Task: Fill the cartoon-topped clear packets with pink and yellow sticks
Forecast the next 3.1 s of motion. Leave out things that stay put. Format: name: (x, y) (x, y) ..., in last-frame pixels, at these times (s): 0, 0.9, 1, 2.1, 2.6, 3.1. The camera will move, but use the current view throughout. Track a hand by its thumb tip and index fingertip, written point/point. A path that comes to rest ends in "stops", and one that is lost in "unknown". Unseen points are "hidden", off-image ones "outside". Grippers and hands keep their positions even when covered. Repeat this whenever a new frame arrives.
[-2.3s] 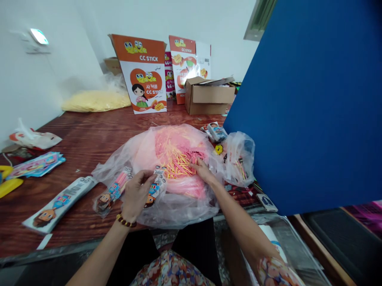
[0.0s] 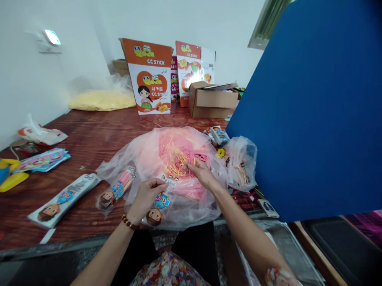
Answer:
clear cartoon-printed packet: (162, 201) (160, 202) (161, 202) (160, 186) (117, 176) (125, 177)
bunch of pink sticks: (192, 161) (185, 164) (182, 166) (161, 180) (119, 170) (126, 175)
left hand: (169, 184)/(165, 189) (167, 188)/(169, 193) (167, 187)/(169, 192) (164, 182)/(162, 182) (125, 172)/(124, 174) (131, 178)/(129, 177)
right hand: (188, 164)/(187, 165) (184, 159)/(180, 159) (180, 162)/(174, 162) (170, 171)/(170, 172) (179, 169)/(177, 168) (201, 162)/(197, 163)

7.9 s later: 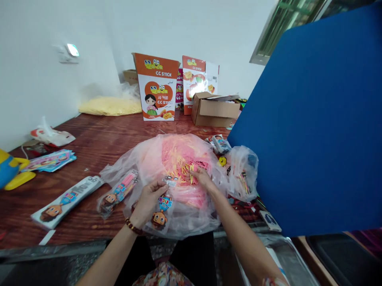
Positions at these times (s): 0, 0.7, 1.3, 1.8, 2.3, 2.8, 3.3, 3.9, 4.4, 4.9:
clear cartoon-printed packet: (164, 204) (165, 203) (167, 203) (169, 202) (173, 193) (172, 187) (171, 189) (170, 196) (162, 195) (120, 188)
bunch of pink and yellow sticks: (193, 172) (181, 178) (193, 168) (189, 174) (175, 184) (173, 181) (172, 182) (171, 187) (164, 186) (125, 181)
left hand: (171, 187)/(167, 190) (174, 190)/(170, 195) (173, 192)/(174, 197) (174, 190)/(176, 193) (176, 181)/(176, 181) (177, 185)/(178, 180) (178, 189)/(179, 185) (176, 192)/(174, 193) (171, 193)/(171, 191) (124, 182)/(120, 178)
right hand: (189, 170)/(191, 171) (177, 182)/(182, 186) (194, 161)/(190, 163) (189, 168)/(186, 169) (180, 173)/(177, 162) (182, 173)/(183, 176) (176, 177)/(180, 182) (173, 171)/(178, 176) (170, 168)/(175, 173) (191, 173)/(193, 175)

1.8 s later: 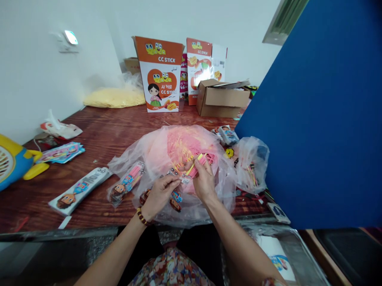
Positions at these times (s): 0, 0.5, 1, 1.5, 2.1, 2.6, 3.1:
clear cartoon-printed packet: (175, 193) (179, 185) (178, 179) (177, 180) (176, 187) (169, 186) (127, 179)
bunch of pink and yellow sticks: (196, 165) (182, 176) (179, 173) (178, 173) (178, 179) (170, 178) (131, 173)
left hand: (180, 181)/(182, 185) (182, 173)/(182, 173) (183, 177)/(184, 172) (184, 180)/(185, 176) (182, 184)/(180, 184) (177, 184)/(177, 182) (130, 173)/(126, 169)
right hand: (195, 160)/(192, 161) (187, 165)/(183, 154) (189, 165)/(189, 167) (182, 169)/(186, 173) (179, 163)/(184, 168) (176, 160)/(181, 165) (197, 164)/(199, 167)

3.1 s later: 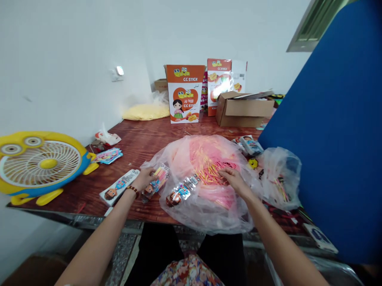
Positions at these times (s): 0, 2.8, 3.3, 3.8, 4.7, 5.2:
clear cartoon-printed packet: (183, 190) (186, 187) (186, 188) (188, 189) (190, 189) (191, 191)
left hand: (158, 176)/(155, 172) (188, 180)/(188, 179) (189, 179)/(188, 179) (190, 181)/(189, 181) (193, 180)/(191, 181) (194, 182)/(192, 181)
right hand: (219, 172)/(220, 175) (212, 175)/(212, 171) (216, 177)/(216, 178) unknown

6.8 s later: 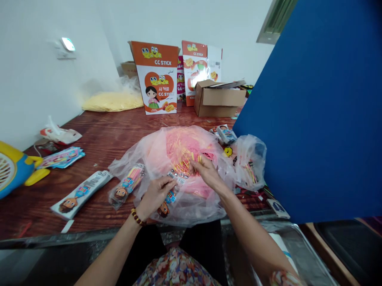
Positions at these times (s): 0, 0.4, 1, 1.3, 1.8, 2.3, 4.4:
clear cartoon-printed packet: (170, 194) (172, 191) (174, 188) (176, 184) (173, 179) (173, 181) (133, 174)
bunch of pink and yellow sticks: (195, 161) (195, 161) (186, 164) (180, 175) (174, 173) (173, 173) (137, 170)
left hand: (176, 183)/(175, 190) (176, 181)/(178, 187) (178, 179)/(181, 180) (179, 175)/(181, 176) (176, 172)/(174, 169) (178, 178)/(181, 175) (144, 178)/(144, 174)
right hand: (191, 162)/(192, 165) (195, 154)/(191, 159) (187, 159)/(179, 161) (187, 159)/(183, 152) (185, 167)/(186, 170) (178, 173)/(180, 174) (203, 164)/(204, 170)

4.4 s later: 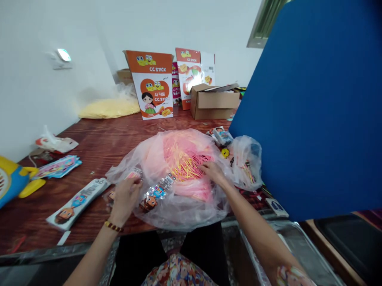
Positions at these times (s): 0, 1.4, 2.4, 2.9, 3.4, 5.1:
clear cartoon-printed packet: (130, 181) (126, 190) stops
clear cartoon-printed packet: (158, 192) (160, 190) (161, 194) (163, 199) (167, 200) (176, 191)
bunch of pink and yellow sticks: hidden hidden hidden (196, 173) (192, 165) (178, 183)
left hand: (141, 184)/(141, 180) (156, 182)/(157, 181) (162, 185)/(161, 182) (166, 186)/(165, 187) (175, 186)/(171, 190) (177, 181)/(180, 182)
right hand: (200, 167)/(201, 173) (194, 173)/(194, 175) (191, 173)/(193, 170) (193, 171)/(195, 172) (189, 168)/(192, 169) (183, 160)/(175, 165)

